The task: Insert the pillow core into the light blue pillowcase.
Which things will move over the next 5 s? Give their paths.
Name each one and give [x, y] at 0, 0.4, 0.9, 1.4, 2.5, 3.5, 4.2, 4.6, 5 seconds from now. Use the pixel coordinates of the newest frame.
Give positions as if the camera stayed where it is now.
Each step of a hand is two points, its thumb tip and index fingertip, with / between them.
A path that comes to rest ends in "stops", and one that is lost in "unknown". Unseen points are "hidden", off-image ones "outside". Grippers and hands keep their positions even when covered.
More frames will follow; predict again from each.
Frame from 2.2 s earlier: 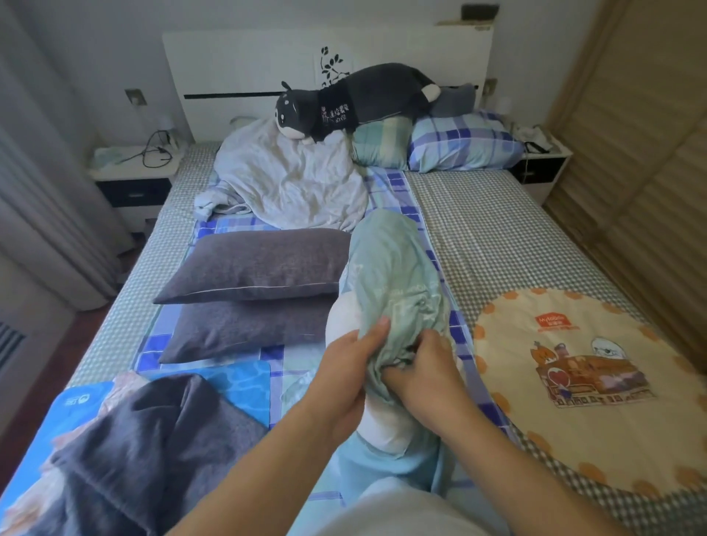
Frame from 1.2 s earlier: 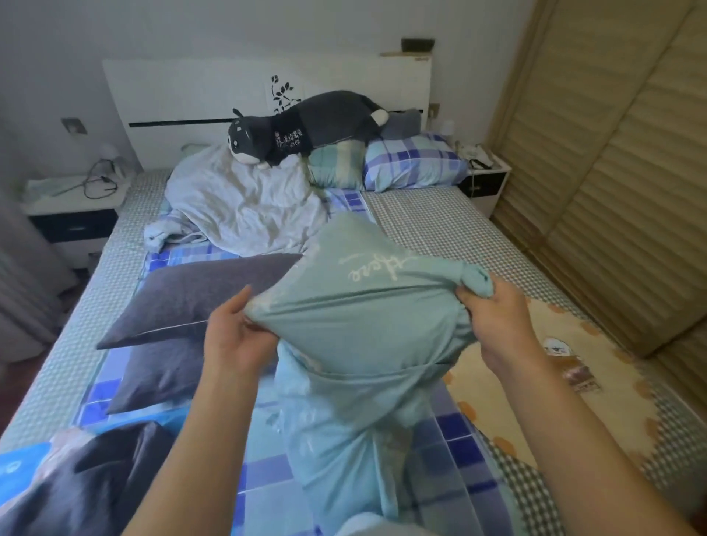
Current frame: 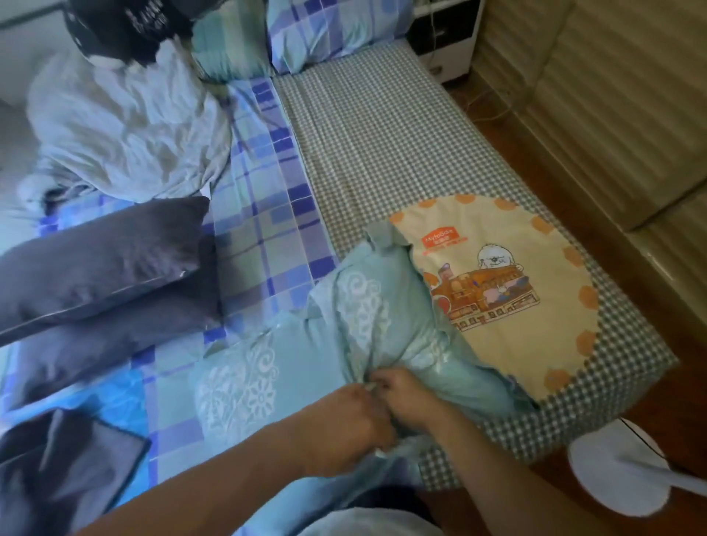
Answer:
light blue pillowcase: [326, 370] [366, 386] [359, 355] [336, 365] [363, 354] [256, 360] outside [131, 240] [316, 413]
white pillow core: hidden hidden [397, 338] hidden hidden hidden hidden outside [365, 373]
left hand: [372, 446]/[377, 449] [373, 329]/[379, 321] [383, 293]/[409, 292] [311, 327]/[305, 327] [368, 277]/[353, 258] [159, 227]/[152, 232] unknown
right hand: [373, 392]/[362, 393] [409, 383]/[408, 390] [419, 396]/[433, 375] [387, 409]/[409, 413] [488, 329]/[500, 326] [324, 259]/[346, 268] unknown

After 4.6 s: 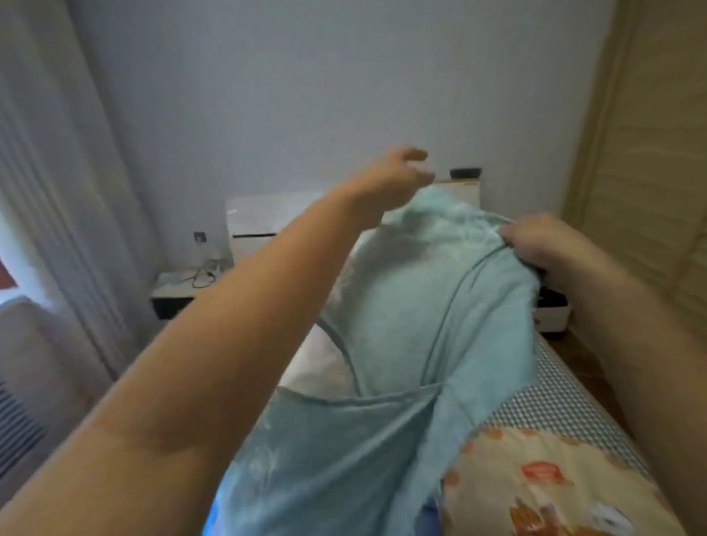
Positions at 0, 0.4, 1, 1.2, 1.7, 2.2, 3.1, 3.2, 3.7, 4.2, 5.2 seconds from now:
light blue pillowcase: [398, 370] outside outside outside outside outside outside outside outside outside [360, 502]
white pillow core: [320, 367] outside outside outside outside outside hidden hidden hidden hidden hidden
left hand: [430, 178]/[426, 165] outside outside outside outside [454, 533]/outside outside/[380, 526] [421, 525]/[412, 514] outside outside [218, 445]/[220, 437]
right hand: [497, 235]/[492, 243] outside outside outside outside outside outside outside outside outside [521, 438]/[502, 443]

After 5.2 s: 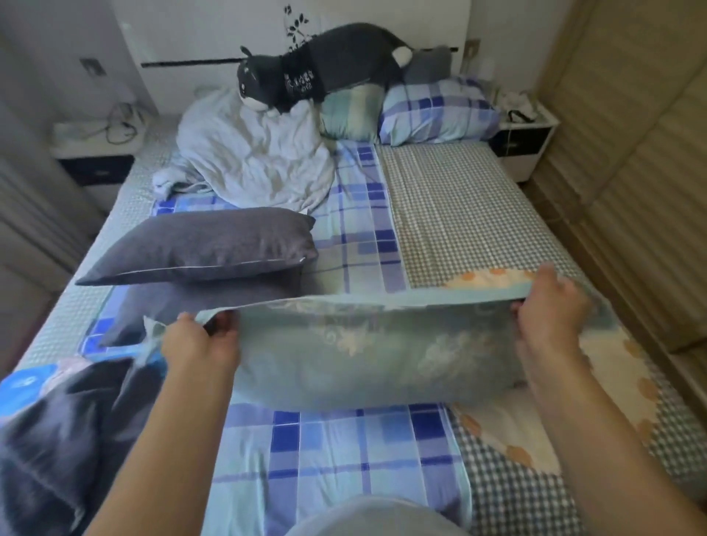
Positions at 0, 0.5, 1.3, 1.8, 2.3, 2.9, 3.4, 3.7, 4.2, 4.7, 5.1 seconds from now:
light blue pillowcase: [376, 348] [421, 377] [390, 393] [345, 403] [368, 422] [359, 406] [358, 397] [363, 408] [368, 409] stops
left hand: [200, 312]/[200, 303] [322, 289]/[318, 277] [271, 381]/[268, 380] [211, 426]/[207, 438] [315, 414]/[311, 395] [402, 394]/[395, 368] [395, 383]/[390, 357] [356, 429]/[358, 425] [367, 402]/[365, 406] [361, 388]/[361, 396] [367, 383]/[364, 387]
right hand: [547, 275]/[524, 281] [470, 259]/[467, 254] [428, 380]/[435, 360] [286, 404]/[280, 375] [340, 374]/[342, 353] [419, 360]/[432, 341] [449, 323]/[458, 325] [452, 341]/[462, 330] [438, 378]/[444, 369] [431, 384]/[430, 383] [446, 379]/[443, 382]

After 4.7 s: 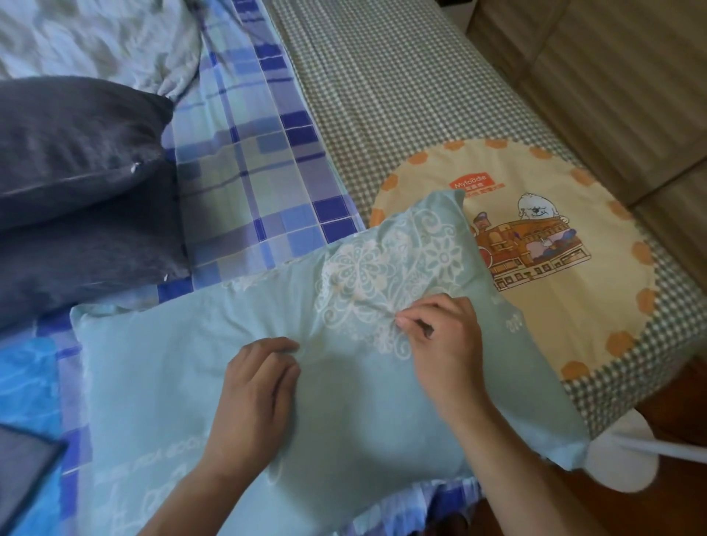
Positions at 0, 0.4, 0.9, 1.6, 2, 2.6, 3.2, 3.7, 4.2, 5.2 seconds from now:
light blue pillowcase: [315, 387] [316, 392] [320, 386] [323, 385] [307, 386] [288, 379] [291, 401] [292, 403] [288, 413] [268, 402]
left hand: [290, 363]/[294, 373] [298, 352]/[295, 358] [358, 340]/[358, 325] [358, 312]/[361, 320] [266, 416]/[286, 406] [352, 450]/[336, 427] [286, 516]/[270, 528] outside outside outside
right hand: [403, 322]/[401, 322] [425, 310]/[421, 316] [426, 304]/[423, 313] [399, 320]/[407, 288] [421, 313]/[430, 277] [527, 460]/[507, 448] [421, 497]/[419, 504] [395, 498]/[389, 458] [364, 427]/[379, 377] [258, 346]/[284, 306]

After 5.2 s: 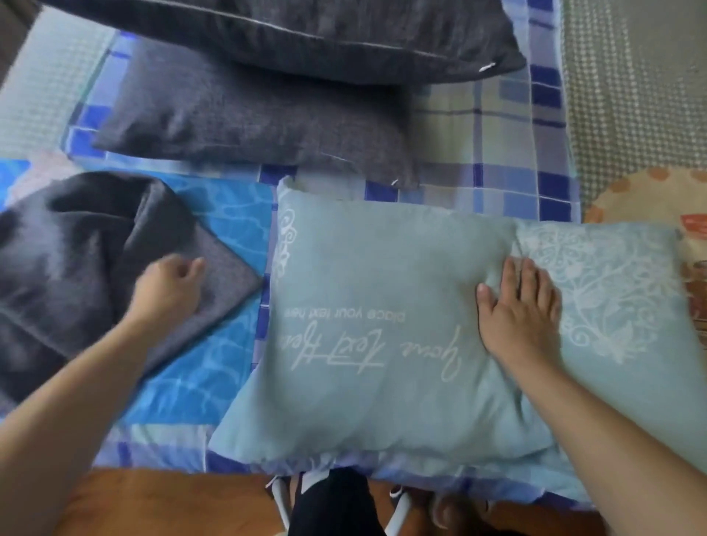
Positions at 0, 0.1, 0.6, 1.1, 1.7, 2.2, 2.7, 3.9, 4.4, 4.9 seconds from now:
light blue pillowcase: [464, 337] [467, 332] [421, 333] [419, 341] [384, 343] [392, 341] [389, 343] [518, 285] outside [667, 127]
left hand: [214, 261]/[206, 284] [261, 293]/[258, 316] [193, 279]/[194, 300] [214, 288]/[207, 310] [249, 246]/[237, 201] [313, 291]/[292, 259] [228, 332]/[213, 363] [423, 231]/[387, 212] outside [586, 186]/[570, 147]
right hand: [486, 287]/[516, 261] [490, 288]/[515, 267] [481, 303]/[501, 277] [363, 312]/[372, 289] [369, 288]/[372, 268] [497, 302]/[499, 265] [590, 326]/[584, 352] [658, 272]/[694, 250] outside outside

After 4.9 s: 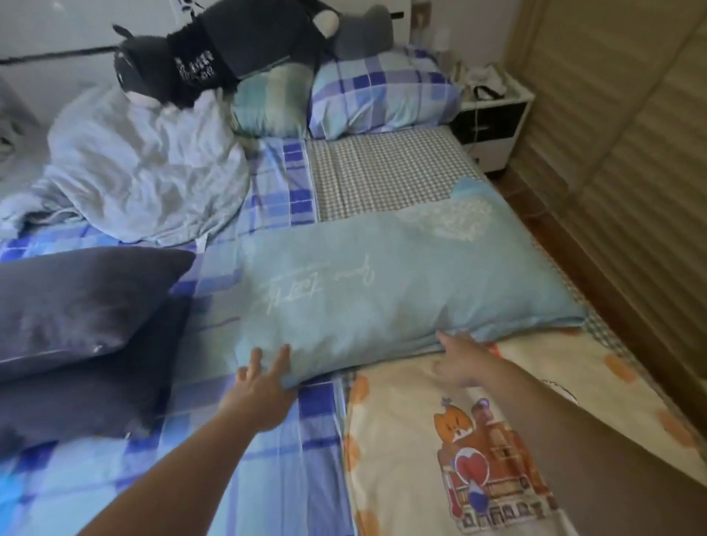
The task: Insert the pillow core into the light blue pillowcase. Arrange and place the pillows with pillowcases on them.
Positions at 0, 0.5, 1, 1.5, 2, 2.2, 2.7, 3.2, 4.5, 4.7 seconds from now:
dark gray zippered pillow: [80, 304] [80, 304] outside outside outside outside outside outside outside outside
left hand: [295, 387]/[282, 348] outside/[24, 525] outside outside outside [62, 529]/[75, 519] [99, 534]/[119, 512] outside outside outside
right hand: [431, 362]/[440, 330] [201, 434]/[208, 432] outside outside [216, 476]/[250, 473] [237, 489]/[274, 472] [196, 531]/[202, 525] outside unknown

